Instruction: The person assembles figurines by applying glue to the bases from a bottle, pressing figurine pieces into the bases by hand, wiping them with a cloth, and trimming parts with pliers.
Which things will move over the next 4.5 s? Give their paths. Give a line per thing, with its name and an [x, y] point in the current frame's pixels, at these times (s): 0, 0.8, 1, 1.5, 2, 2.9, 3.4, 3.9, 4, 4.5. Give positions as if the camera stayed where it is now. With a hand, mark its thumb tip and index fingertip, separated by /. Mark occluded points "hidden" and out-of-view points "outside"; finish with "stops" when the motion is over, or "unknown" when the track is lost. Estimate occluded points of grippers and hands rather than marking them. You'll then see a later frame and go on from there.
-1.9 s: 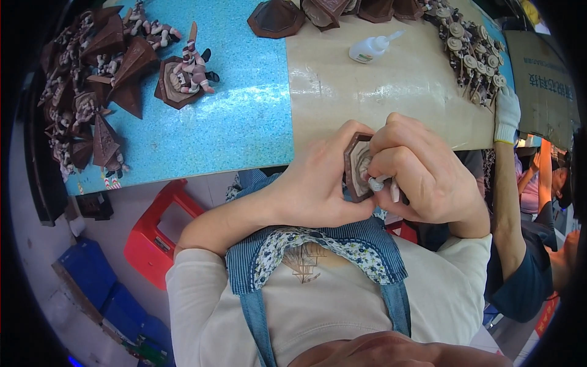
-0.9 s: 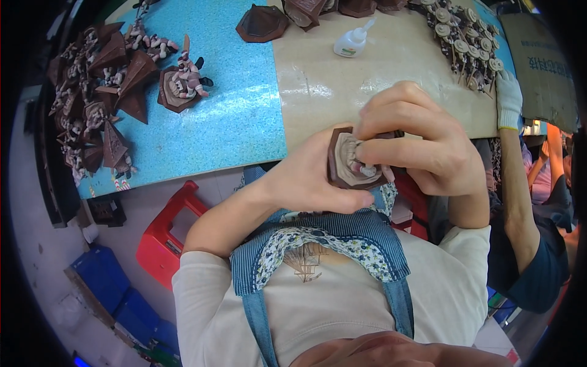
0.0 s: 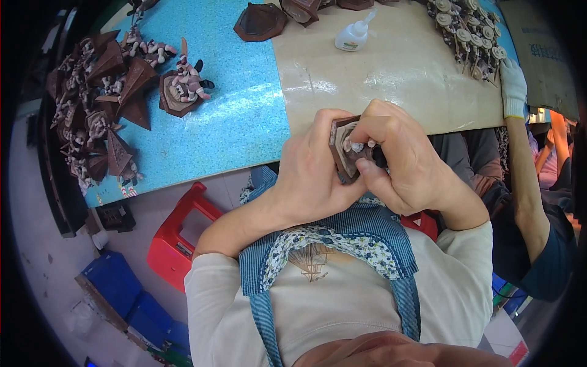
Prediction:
small white glue bottle: [353, 36] [353, 36] [353, 37] [430, 76] [407, 145] [421, 86] [353, 68] stops
brown pyramid base: [346, 149] [179, 86] [138, 76] stops
small warrior figurine: [363, 148] [189, 61] [156, 51] stops
brown pyramid base: [260, 21] [260, 21] [274, 39] [323, 108] [339, 143] [323, 138] [274, 103] [271, 104] [265, 101] [276, 90]
small warrior figurine: hidden hidden hidden hidden hidden hidden hidden hidden [444, 18] [401, 76]
left hand: [365, 166]/[349, 116] [216, 52]/[183, 12] [276, 46]/[269, 12] [313, 89]/[320, 82] [365, 182]/[348, 115] [342, 171]/[320, 108] [303, 127]/[248, 68] [319, 125]/[234, 74] [314, 125]/[226, 73] [330, 105]/[232, 63]
right hand: [367, 163]/[361, 141] [355, 55]/[366, 21] [348, 51]/[350, 26] [419, 93]/[424, 56] [403, 163]/[409, 132] [413, 103]/[417, 66] [372, 51]/[360, 15] [455, 20]/outside [453, 18]/outside [412, 82]/[403, 57]

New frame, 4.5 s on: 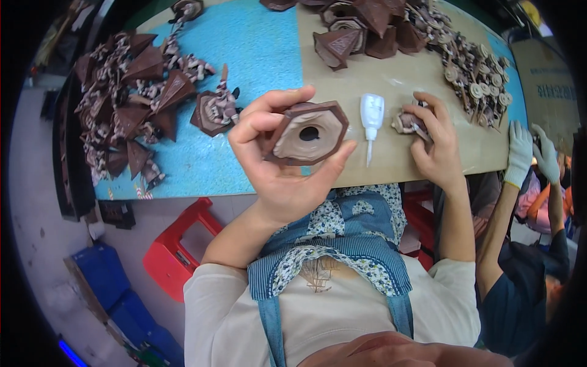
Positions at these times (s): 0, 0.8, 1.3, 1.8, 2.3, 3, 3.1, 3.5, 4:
small white glue bottle: [371, 114] [371, 114] [371, 114] [371, 114] [371, 114] [371, 114] [371, 114] [370, 118] [419, 131]
brown pyramid base: [308, 134] [341, 166] [328, 167] [371, 189] [369, 200] [280, 142] [184, 100] [176, 91] [176, 91]
small warrior figurine: [412, 123] [401, 176] [413, 170] [393, 202] [391, 216] [310, 125] [202, 67] [195, 69] [195, 69]
brown pyramid base: [336, 47] [336, 47] [336, 47] [336, 47] [336, 47] [336, 47] [336, 47] [335, 42] [335, 140]
left hand: [349, 150]/[277, 107] [379, 206]/[352, 144] [361, 217]/[336, 137] [386, 224]/[383, 162] [384, 235]/[388, 174] [298, 174]/[279, 103] [216, 113]/[181, 76] [323, 57]/[354, 39] [346, 135]/[333, 115]
right hand: [421, 130]/[416, 107] [392, 190]/[400, 159] [401, 178]/[408, 155] [391, 206]/[394, 192] [385, 223]/[383, 203] [401, 150]/[377, 132] [394, 142]/[370, 125] [382, 134]/[365, 122] [419, 136]/[409, 113]

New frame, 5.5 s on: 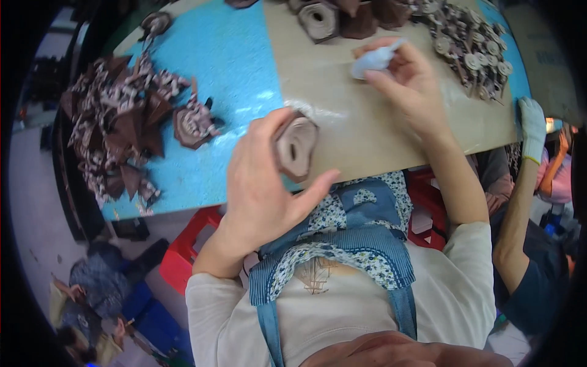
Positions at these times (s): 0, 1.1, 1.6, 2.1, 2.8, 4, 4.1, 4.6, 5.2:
small white glue bottle: [373, 62] [360, 65] [360, 65] [360, 65] [360, 65] [360, 65] [360, 65] [360, 65] [422, 91]
brown pyramid base: [295, 147] [278, 130] [267, 146] [331, 155] [325, 152] [350, 168] [345, 172] [150, 108] [212, 70]
small warrior figurine: hidden [415, 91] [411, 112] [412, 158] [415, 147] [367, 155] [363, 173] [168, 83] hidden
brown pyramid base: [318, 20] [318, 20] [318, 20] [318, 20] [318, 20] [318, 20] [318, 20] [318, 20] [338, 77]
left hand: [324, 175]/[289, 113] [319, 131]/[223, 139] [325, 140]/[184, 166] [363, 206]/[326, 120] [361, 199]/[326, 124] [370, 215]/[370, 138] [356, 218]/[370, 143] [160, 95]/[117, 77] [331, 83]/[313, 72]
right hand: [370, 78]/[367, 48] [419, 94]/[423, 71] [406, 125]/[416, 99] [403, 175]/[411, 148] [397, 165]/[404, 132] [377, 170]/[355, 138] [377, 178]/[353, 158] [369, 83]/[373, 45] [416, 102]/[413, 68]

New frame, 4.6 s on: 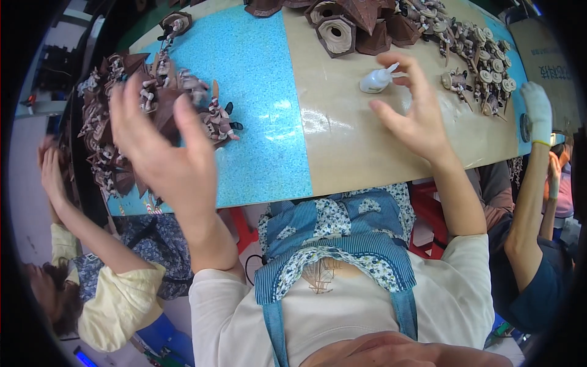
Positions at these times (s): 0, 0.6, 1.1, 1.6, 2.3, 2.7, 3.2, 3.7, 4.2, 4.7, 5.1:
small white glue bottle: [376, 81] [430, 107] [411, 178] [406, 185] [401, 96] [379, 86] stops
brown pyramid base: [168, 108] [233, 76] stops
brown pyramid base: [337, 36] [352, 91] [350, 175] [339, 173] [326, 169] [299, 137] [307, 129] [267, 134] [197, 169] [314, 151] [313, 168]
small warrior figurine: [456, 83] [456, 83] [456, 83] [456, 83] [456, 83] [456, 83] [451, 86] [450, 112] [429, 134] [402, 150] [376, 167]
left hand: [181, 97]/[139, 74] [345, 96]/[329, 85] [378, 209]/[359, 151] unknown
right hand: [380, 97]/[385, 61] [423, 117]/[422, 85] [409, 190]/[413, 160] [406, 198]/[408, 171] [397, 107]/[391, 74] [398, 99]/[388, 67] [455, 90]/[460, 80] [447, 125]/[453, 101] [427, 148]/[431, 121] [417, 160]/[394, 136] [379, 177]/[370, 157]

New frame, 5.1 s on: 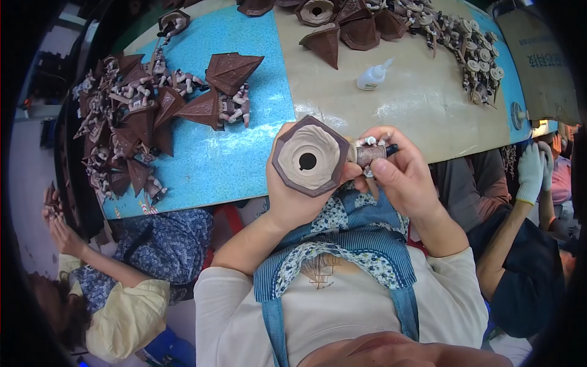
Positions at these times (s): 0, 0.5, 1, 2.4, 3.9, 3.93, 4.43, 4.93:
small white glue bottle: [372, 77] [372, 77] [372, 77] [372, 77] [428, 114] [428, 118] [407, 167] [406, 170]
brown pyramid base: [310, 157] [317, 161] [317, 150] [360, 164] [188, 67] stops
small warrior figurine: [371, 154] [374, 152] [388, 145] [385, 156] hidden hidden hidden hidden
brown pyramid base: [323, 43] [323, 43] [323, 43] [323, 43] [349, 127] [348, 132] [347, 163] [352, 164]
left hand: [358, 174]/[330, 137] [359, 171]/[342, 136] [365, 177]/[337, 129] [385, 197]/[371, 138] [355, 153]/[343, 111] [354, 159]/[342, 112] [366, 198]/[350, 132] [370, 199]/[357, 134]
right hand: [375, 162]/[365, 144] [381, 155]/[367, 136] [382, 160]/[386, 127] [395, 176]/[382, 143] [421, 123]/[416, 99] [420, 128]/[416, 105] [406, 181]/[411, 153] [406, 183]/[411, 157]

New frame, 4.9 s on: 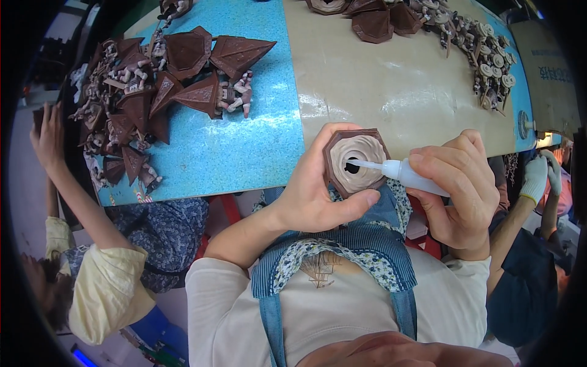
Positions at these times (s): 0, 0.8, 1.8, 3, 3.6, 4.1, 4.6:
small white glue bottle: [415, 176] [381, 66] stops
brown pyramid base: [357, 162] [295, 112] [282, 113] [334, 171] [367, 164] [369, 172] [361, 164]
small warrior figurine: hidden hidden [451, 98] [394, 158] [397, 170] [387, 189] [382, 154]
left hand: [373, 200]/[364, 131] [311, 134]/[291, 77] [314, 118]/[241, 111] [374, 192]/[350, 134] [385, 202]/[377, 135] [384, 200]/[377, 138] [386, 206]/[380, 141]
right hand: [412, 187]/[421, 161] [379, 84]/[376, 57] [443, 101]/[456, 82] [398, 168]/[385, 150] [391, 181]/[396, 162] [389, 193]/[381, 176] [396, 167]/[384, 129]

